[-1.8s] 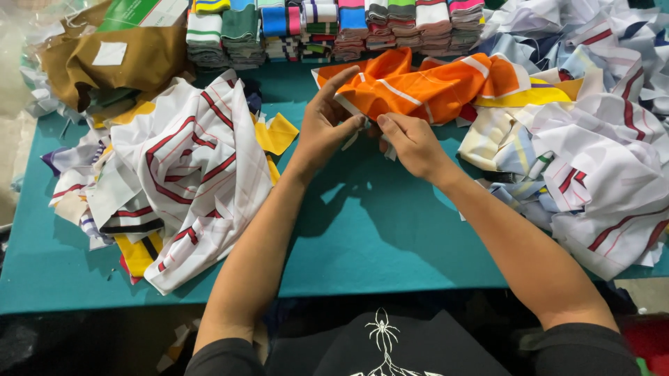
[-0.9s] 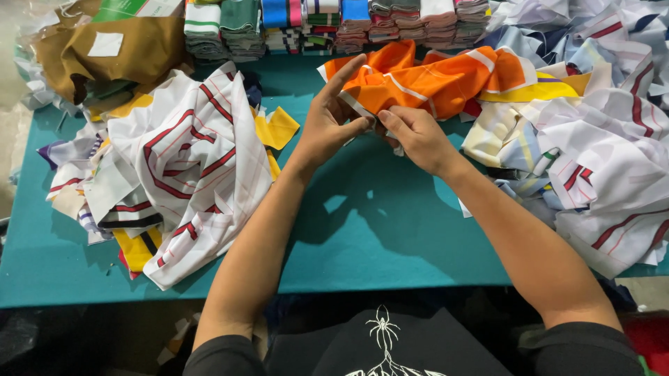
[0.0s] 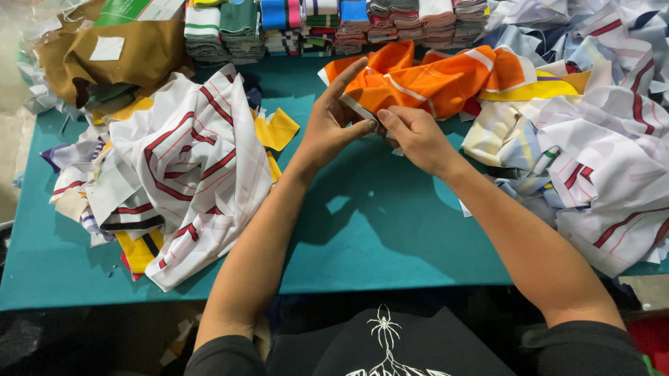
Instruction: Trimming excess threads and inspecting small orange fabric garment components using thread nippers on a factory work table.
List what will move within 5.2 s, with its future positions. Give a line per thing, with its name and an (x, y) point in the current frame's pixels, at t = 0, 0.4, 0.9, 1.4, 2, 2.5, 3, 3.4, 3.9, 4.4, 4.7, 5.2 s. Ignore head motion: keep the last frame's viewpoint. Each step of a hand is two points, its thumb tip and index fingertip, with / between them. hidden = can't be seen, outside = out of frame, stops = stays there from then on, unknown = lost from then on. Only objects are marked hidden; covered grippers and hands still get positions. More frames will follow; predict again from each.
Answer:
orange fabric piece with white stripes: (426, 81) (427, 82) (410, 82) (398, 79) (396, 78) (412, 78) (413, 78) (416, 78) stops
thread nippers: (382, 126) (382, 126) (431, 88) (422, 83) (415, 86) (376, 108) (369, 119) stops
left hand: (376, 121)/(365, 61) (378, 121)/(364, 62) (337, 86)/(342, 62) (342, 88)/(338, 64) (348, 99)/(349, 64) (350, 104)/(346, 55) (351, 108)/(350, 53) (364, 118)/(361, 60) (365, 117)/(360, 58) (368, 119)/(363, 57) (366, 121)/(369, 58) (373, 125)/(367, 56)
right hand: (380, 113)/(387, 137) (378, 112)/(386, 135) (423, 101)/(432, 76) (428, 93)/(422, 71) (418, 94)/(417, 75) (368, 115)/(376, 128) (372, 108)/(379, 138) (375, 110)/(377, 133) (371, 110)/(378, 136) (372, 109)/(376, 135) (372, 107)/(381, 135) (373, 108)/(375, 134)

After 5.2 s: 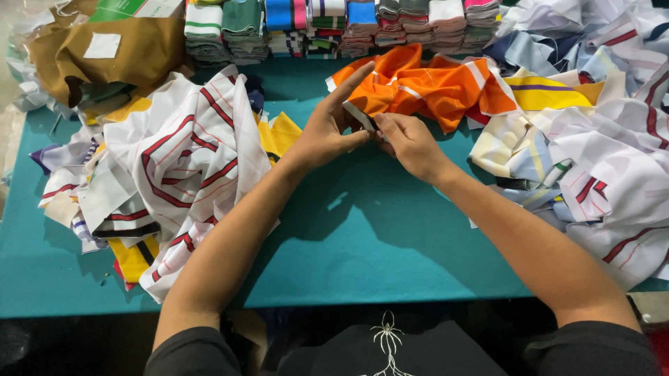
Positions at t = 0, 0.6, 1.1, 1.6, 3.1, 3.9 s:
orange fabric piece with white stripes: (425, 89) (423, 89) (400, 86) (419, 106) (395, 89) (407, 88)
thread nippers: (376, 126) (376, 128) (454, 90) (480, 71) (433, 109) (395, 123)
left hand: (375, 133)/(371, 64) (368, 127)/(363, 59) (319, 79)/(326, 61) (365, 113)/(371, 103) (330, 87)/(332, 57) (360, 121)/(347, 59)
right hand: (376, 117)/(377, 143) (376, 116)/(391, 143) (455, 104)/(453, 83) (470, 59)/(477, 53) (417, 125)/(430, 89) (378, 126)/(377, 112)

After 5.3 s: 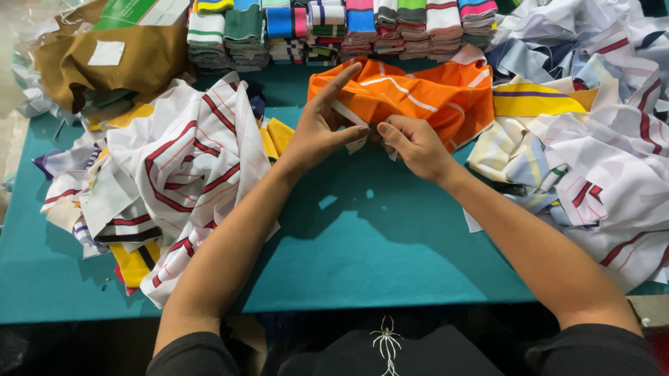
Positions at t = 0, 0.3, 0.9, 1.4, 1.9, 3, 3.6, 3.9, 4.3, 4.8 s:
thread nippers: (377, 135) (377, 134) (378, 134) (378, 133) (380, 135) (391, 133) (504, 66) (452, 83) (434, 95) (388, 123)
left hand: (369, 129)/(359, 67) (373, 130)/(361, 66) (373, 130)/(361, 67) (373, 131)/(361, 67) (377, 137)/(366, 71) (375, 136)/(363, 69) (331, 90)/(331, 65) (332, 93)/(333, 67) (341, 97)/(347, 79) (359, 114)/(352, 69)
right hand: (380, 127)/(382, 146) (380, 126)/(386, 147) (380, 125)/(384, 145) (379, 126)/(383, 145) (379, 126)/(384, 145) (382, 136)/(383, 143) (493, 61)/(492, 55) (442, 76)/(452, 63) (423, 92)/(434, 75) (378, 123)/(377, 113)

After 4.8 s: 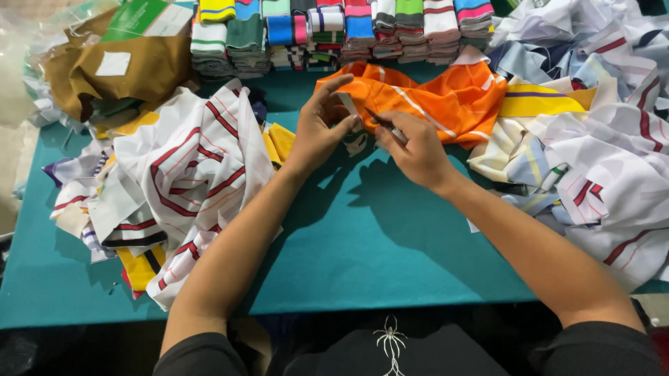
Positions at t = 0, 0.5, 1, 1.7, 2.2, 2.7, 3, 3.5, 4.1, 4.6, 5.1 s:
thread nippers: (388, 126) (374, 133) (382, 135) (383, 137) (386, 139) stops
left hand: (359, 118)/(352, 74) (361, 116)/(352, 72) (371, 128)/(357, 75) (373, 128)/(358, 76) (379, 134)/(364, 76) (382, 140)/(372, 81) (383, 142)/(373, 80) (383, 144)/(374, 82) (383, 143)/(374, 83) (384, 149)/(381, 85) (383, 148)/(378, 86)
right hand: (378, 126)/(377, 117) (374, 133)/(371, 144) (388, 118)/(378, 146) (384, 115)/(379, 147) (387, 115)/(381, 144) (386, 113)/(384, 146) (383, 113)/(388, 146) (381, 115)/(390, 147) (381, 113)/(394, 144) (380, 114)/(392, 148) (383, 111)/(392, 142)

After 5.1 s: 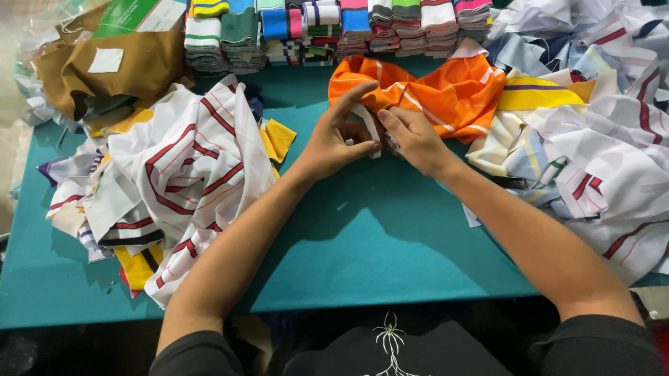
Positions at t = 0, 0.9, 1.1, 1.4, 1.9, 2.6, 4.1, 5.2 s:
orange fabric piece with white stripes: (422, 96) (397, 95) (390, 120) (397, 132) (401, 122) (415, 101) (411, 101) (419, 101)
thread nippers: (387, 134) (482, 73) (473, 127) (434, 102) (425, 109) (379, 121) (369, 128) (377, 133)
left hand: (380, 144)/(374, 81) (307, 81)/(292, 45) (316, 93)/(311, 51) (316, 90)/(320, 73) (333, 101)/(337, 74) (338, 101)/(328, 71) (346, 112)/(325, 60) (366, 121)/(346, 68)
right hand: (379, 106)/(389, 138) (473, 87)/(475, 80) (462, 129)/(455, 130) (426, 109)/(430, 94) (410, 118)/(429, 101) (373, 129)/(368, 129) (381, 126)/(360, 135) (379, 119)/(377, 140)

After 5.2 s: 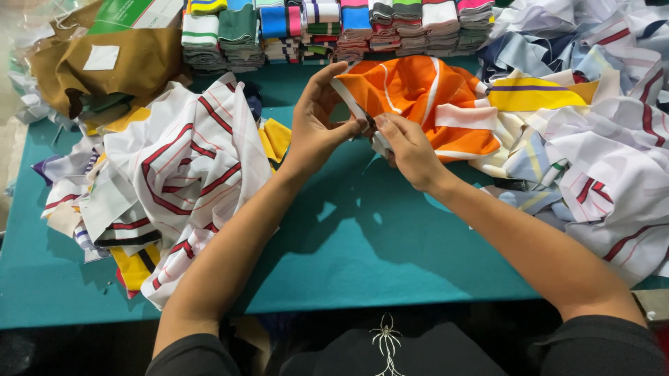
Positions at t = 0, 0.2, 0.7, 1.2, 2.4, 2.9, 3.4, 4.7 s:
orange fabric piece with white stripes: (420, 101) (421, 102) (421, 102) (422, 102) (424, 102) (423, 102) (393, 107) (405, 99)
thread nippers: (377, 133) (377, 133) (377, 132) (379, 131) (382, 132) (382, 133) (413, 101) (469, 56)
left hand: (367, 121)/(346, 67) (367, 122)/(346, 67) (370, 124)/(350, 70) (373, 127)/(353, 71) (379, 138)/(362, 70) (377, 139)/(360, 73) (347, 108)/(331, 61) (328, 96)/(340, 75)
right hand: (379, 119)/(378, 140) (379, 120)/(377, 139) (380, 118)/(367, 126) (379, 117)/(377, 137) (383, 107)/(382, 145) (385, 106)/(383, 143) (391, 110)/(419, 94) (473, 62)/(478, 46)

